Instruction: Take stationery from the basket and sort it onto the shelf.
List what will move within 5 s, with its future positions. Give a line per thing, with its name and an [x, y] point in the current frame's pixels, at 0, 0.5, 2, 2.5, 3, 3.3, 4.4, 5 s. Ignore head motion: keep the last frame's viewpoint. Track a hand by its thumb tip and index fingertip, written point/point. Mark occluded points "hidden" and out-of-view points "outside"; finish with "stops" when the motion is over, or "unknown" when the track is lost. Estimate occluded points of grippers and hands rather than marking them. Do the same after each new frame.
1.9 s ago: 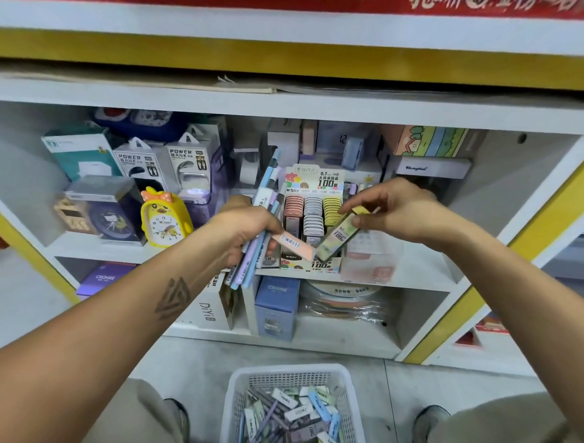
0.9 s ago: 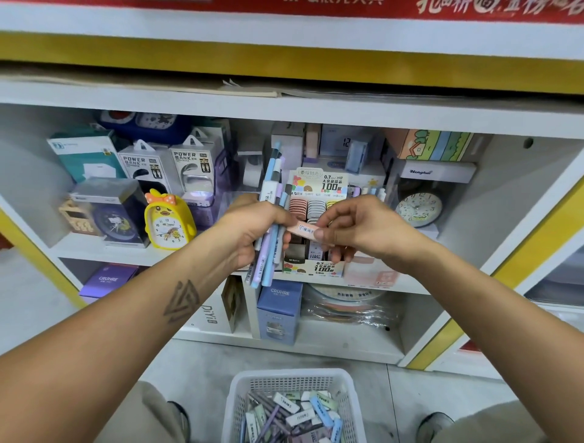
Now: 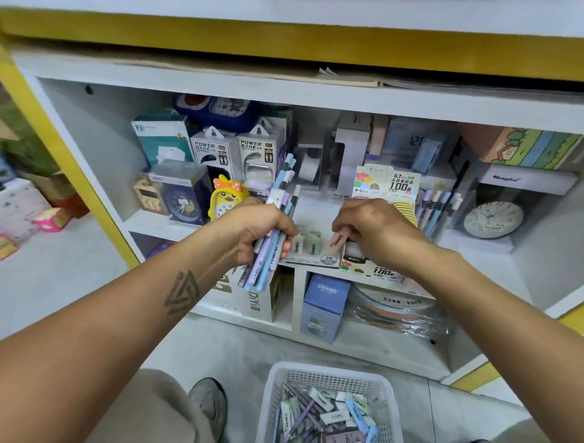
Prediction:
bunch of pastel pens: [273, 228] [271, 229] [368, 246] [395, 240] [398, 240] [399, 242] [382, 248] [394, 251]
grey pen: hidden hidden [457, 196] [468, 218] [459, 219] [452, 221] hidden hidden
blue pen: hidden hidden hidden hidden hidden hidden [456, 211] [445, 221]
white eraser: [277, 199] [276, 201] hidden hidden hidden hidden hidden [400, 218]
left hand: [290, 238]/[284, 230] [290, 239]/[284, 232] [400, 259]/[401, 252] [427, 252]/[424, 243] [430, 252]/[428, 245] [431, 256]/[432, 247] [417, 255]/[419, 249] [436, 252]/[430, 244]
right hand: [358, 233]/[332, 227] [349, 236]/[326, 228] [513, 167]/[503, 165] [491, 198]/[490, 195] [474, 205]/[473, 205] [471, 211]/[459, 203] [469, 188]/[471, 185] [458, 201]/[456, 203]

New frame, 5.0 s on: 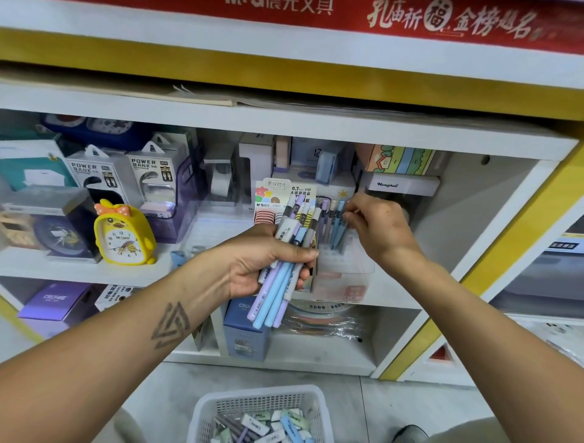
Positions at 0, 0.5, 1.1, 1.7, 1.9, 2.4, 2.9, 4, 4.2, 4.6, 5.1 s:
bunch of pastel pens: [283, 265] [285, 267] [283, 265] [290, 267] [291, 268] [295, 269] [293, 266] [282, 256] [283, 261] [291, 259] [297, 259]
grey pen: hidden [308, 244] [366, 222] [357, 224] [353, 223] [351, 226] hidden hidden hidden hidden hidden
purple pen: hidden hidden [292, 280] [300, 283] [303, 284] [306, 286] [308, 279] [334, 228] [326, 230] hidden hidden
blue pen: hidden hidden hidden hidden hidden hidden hidden hidden hidden [303, 269] [358, 226]
left hand: [319, 262]/[317, 254] [322, 270]/[318, 257] [311, 262]/[314, 256] [317, 267]/[317, 260] [319, 268]/[319, 261] [323, 269]/[323, 262] [324, 264]/[324, 256] [315, 249]/[313, 246] [318, 252]/[316, 248] [325, 249]/[322, 246] [328, 248]/[326, 247]
right hand: [347, 208]/[347, 210] [313, 219]/[319, 230] [379, 197]/[379, 193] [379, 209]/[374, 212] [377, 209]/[368, 213] [364, 205]/[355, 190] [322, 236]/[320, 235] [339, 209]/[342, 210] [338, 212]/[335, 214] [311, 216]/[320, 233] [375, 195]/[374, 197]

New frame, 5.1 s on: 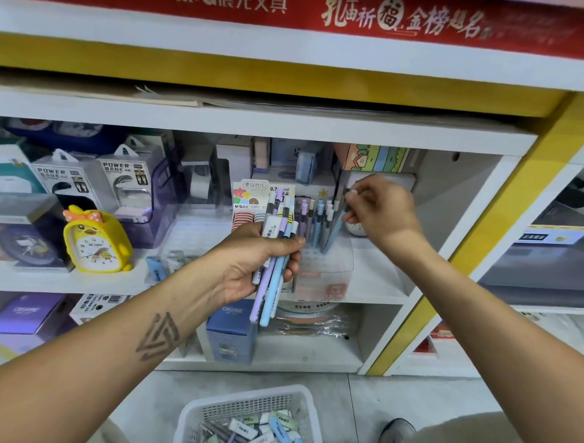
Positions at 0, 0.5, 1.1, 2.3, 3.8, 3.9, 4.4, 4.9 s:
bunch of pastel pens: [274, 260] [273, 261] [272, 262] [261, 256] [273, 250] [275, 252] [274, 256] [276, 262]
blue pen: [336, 225] [322, 232] hidden hidden hidden hidden hidden hidden
blue pen: [277, 276] [277, 277] [277, 276] [320, 227] hidden hidden hidden hidden
grey pen: hidden hidden hidden [272, 272] [343, 221] [342, 221] [331, 226] hidden
grey pen: hidden hidden hidden hidden [289, 236] [290, 237] [297, 242] [310, 240]
white eraser: [272, 229] [272, 230] [273, 231] [256, 227] [261, 225] [262, 227] [268, 232] [273, 234]
left hand: [304, 248]/[303, 247] [307, 250]/[304, 248] [310, 252]/[306, 247] [286, 250]/[289, 247] [296, 246]/[300, 243] [298, 248]/[301, 245] [304, 258]/[306, 255] [309, 259]/[312, 256]
right hand: [352, 194]/[351, 196] [328, 215]/[327, 213] [285, 224]/[293, 228] [336, 197]/[337, 191] [358, 201]/[357, 200] [355, 205]/[356, 206] [347, 216]/[340, 211] [329, 198]/[327, 195]

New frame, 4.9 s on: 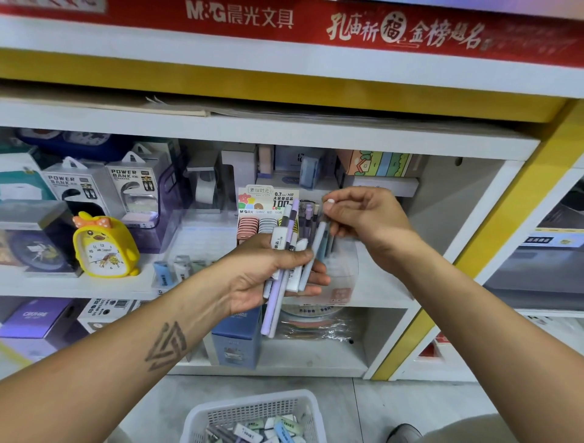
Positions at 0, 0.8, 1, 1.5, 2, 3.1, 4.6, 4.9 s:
bunch of pastel pens: [281, 267] [280, 272] [280, 270] [275, 269] [273, 264] [181, 246] [108, 267] [125, 263]
grey pen: [315, 245] [343, 229] [343, 229] [343, 229] [339, 232] hidden hidden hidden
white eraser: [297, 265] [299, 266] [298, 264] [296, 260] [294, 257] [258, 243] [170, 270] [155, 278]
white eraser: [278, 239] [278, 239] [277, 238] [272, 237] [268, 233] [171, 212] [92, 225] [118, 226]
left hand: [314, 264]/[317, 261] [309, 266]/[314, 259] [309, 266]/[313, 257] [304, 263]/[308, 255] [302, 260]/[305, 249] [207, 225]/[210, 220] [131, 243]/[131, 235] [158, 242]/[169, 240]
right hand: [333, 203]/[331, 200] [357, 213]/[358, 213] [360, 213]/[359, 216] [357, 212]/[358, 214] [348, 216]/[344, 216] [272, 220]/[273, 222] [190, 248]/[180, 249] [174, 225]/[164, 222]

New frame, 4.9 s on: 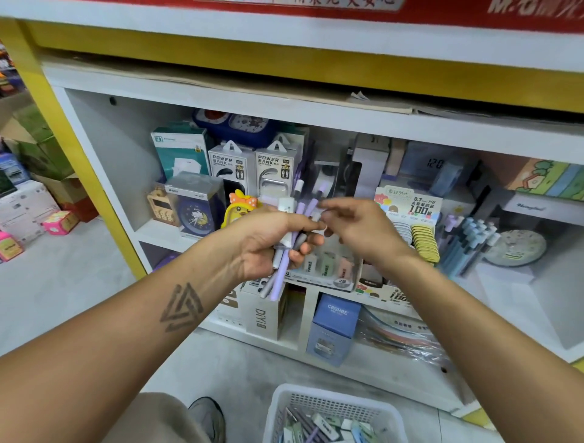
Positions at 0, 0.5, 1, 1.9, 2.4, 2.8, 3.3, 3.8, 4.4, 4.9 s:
bunch of pastel pens: [287, 243] [370, 272] [421, 262] [427, 267] [407, 266] [417, 261] [421, 265] hidden hidden hidden
purple pen: [304, 221] [448, 228] [476, 249] hidden hidden hidden hidden hidden hidden hidden
purple pen: hidden [363, 290] [417, 268] [427, 277] [496, 246] [466, 254] [458, 247] hidden hidden hidden
grey pen: hidden hidden [435, 272] [428, 292] [408, 279] [422, 273] [427, 281] [455, 270] [509, 260] [496, 257]
grey pen: hidden hidden hidden hidden [409, 255] [413, 247] [417, 253] [441, 259] [452, 263] [448, 262]
white eraser: [287, 208] [384, 230] [413, 224] [429, 238] [405, 232] [405, 230] [410, 234] [432, 237] [442, 254] [433, 255]
left hand: [320, 230]/[325, 229] [417, 261]/[426, 265] [456, 244]/[462, 243] [467, 265]/[471, 261] [437, 259]/[436, 261] [439, 252]/[444, 253] [445, 256]/[445, 253] [469, 260]/[475, 261] [468, 255]/[478, 263] [462, 258]/[471, 265]
right hand: [325, 215]/[314, 210] [492, 184]/[492, 186] [481, 228]/[488, 230] [454, 230]/[447, 236] [532, 197]/[529, 197] [472, 236]/[477, 236] [469, 238]/[469, 239] [491, 227]/[486, 229] [529, 239]/[536, 239] [510, 246]/[514, 247]

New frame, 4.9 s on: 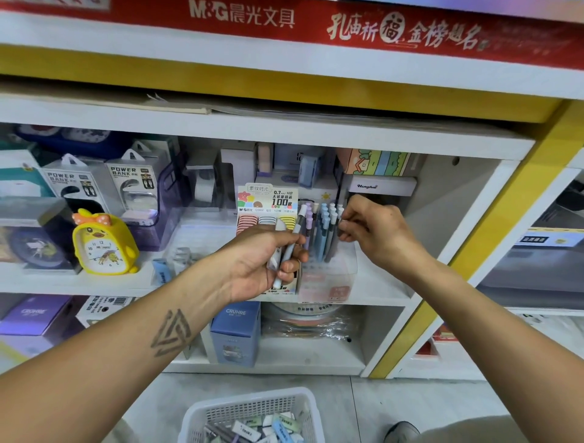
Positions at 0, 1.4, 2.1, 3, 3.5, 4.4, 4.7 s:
grey pen: [289, 247] [341, 240] hidden hidden hidden hidden hidden
white eraser: [276, 243] [286, 252] [242, 217] [197, 237] [196, 253] [185, 240] hidden
left hand: [300, 241]/[307, 246] [301, 236]/[304, 240] [224, 204]/[229, 200] [139, 284]/[165, 249] [136, 292]/[169, 254] outside outside
right hand: [345, 222]/[343, 223] [352, 224]/[350, 227] [260, 203]/[256, 214] [196, 224]/[191, 221] [205, 243]/[182, 235] [285, 442]/[280, 429] outside

